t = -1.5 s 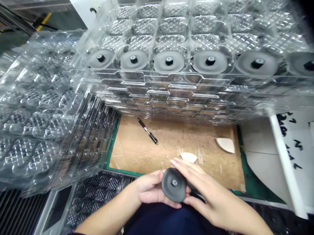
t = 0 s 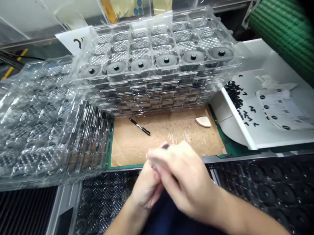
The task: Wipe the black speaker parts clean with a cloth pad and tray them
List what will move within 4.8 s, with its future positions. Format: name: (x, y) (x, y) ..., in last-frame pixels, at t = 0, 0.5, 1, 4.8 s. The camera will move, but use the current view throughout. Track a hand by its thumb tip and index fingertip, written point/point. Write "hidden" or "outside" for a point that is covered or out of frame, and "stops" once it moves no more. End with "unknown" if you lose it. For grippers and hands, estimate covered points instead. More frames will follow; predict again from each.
black oval speaker part: (165, 148) (172, 171) hidden (151, 153)
white wedge-shaped cloth pad: (155, 162) (165, 153) hidden (170, 135)
left hand: (163, 173)/(167, 149) (167, 173)/(176, 155) unknown
right hand: (169, 170)/(156, 163) (169, 162)/(154, 165) (168, 141)/(155, 141) (171, 138)/(163, 136)

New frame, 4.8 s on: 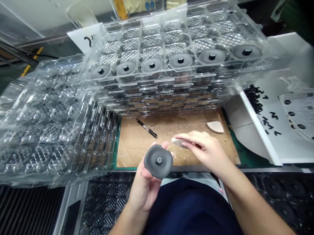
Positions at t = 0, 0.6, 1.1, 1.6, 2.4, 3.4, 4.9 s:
black oval speaker part: (158, 161) (161, 157) (165, 162) (169, 168) (160, 147) (162, 178) (154, 164)
white wedge-shaped cloth pad: (179, 142) (163, 175) (180, 158) (166, 143) (187, 151) (174, 196) (178, 212)
left hand: (146, 170)/(156, 144) (160, 166)/(160, 147) unknown
right hand: (180, 144)/(171, 141) (162, 171)/(150, 167) (192, 163)/(177, 156) (180, 147)/(162, 146) (189, 152)/(186, 146) (177, 194)/(162, 193) (173, 194)/(167, 198)

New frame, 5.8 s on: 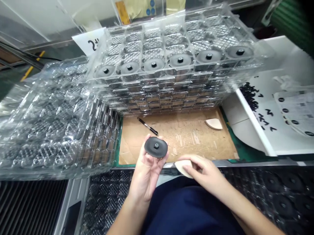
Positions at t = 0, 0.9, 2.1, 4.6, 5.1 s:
black oval speaker part: (156, 147) (171, 157) (175, 188) (166, 173) (171, 186)
white wedge-shaped cloth pad: (184, 168) (191, 160) hidden hidden hidden
left hand: (151, 151)/(151, 136) (167, 164)/(165, 141) (164, 183)/(176, 152) (156, 175)/(170, 154) (171, 174)/(175, 159)
right hand: (183, 165)/(177, 162) (190, 160)/(180, 153) (175, 175)/(158, 179) (183, 161)/(176, 160) (176, 168)/(161, 171)

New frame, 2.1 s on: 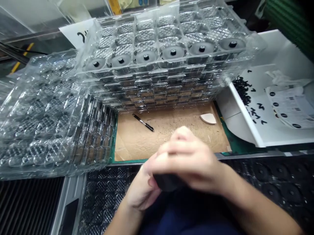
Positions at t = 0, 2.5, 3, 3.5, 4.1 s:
black oval speaker part: (167, 181) (158, 166) (163, 178) (159, 163) (156, 149)
white wedge-shaped cloth pad: hidden hidden hidden (165, 138) (150, 152)
left hand: (156, 176)/(170, 147) (148, 168)/(163, 148) (163, 167)/(168, 153) unknown
right hand: (165, 166)/(148, 172) (177, 156)/(171, 155) (167, 161)/(153, 165) (172, 142)/(159, 142) (163, 149)/(152, 142)

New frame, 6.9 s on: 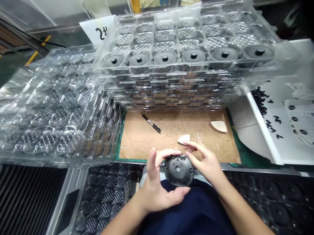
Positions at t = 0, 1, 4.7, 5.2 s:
left hand: (184, 186)/(153, 147) (191, 191)/(163, 139) unknown
right hand: (186, 153)/(182, 144) (190, 179)/(190, 169) (210, 219)/(210, 216) unknown

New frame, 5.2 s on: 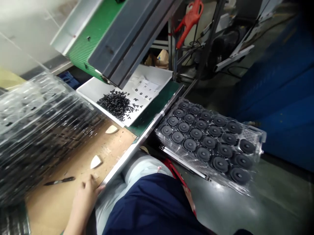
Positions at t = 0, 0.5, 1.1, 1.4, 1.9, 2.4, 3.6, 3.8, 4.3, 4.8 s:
white wedge-shaped cloth pad: (96, 162) (96, 162) (94, 170) (95, 170) (91, 170) stops

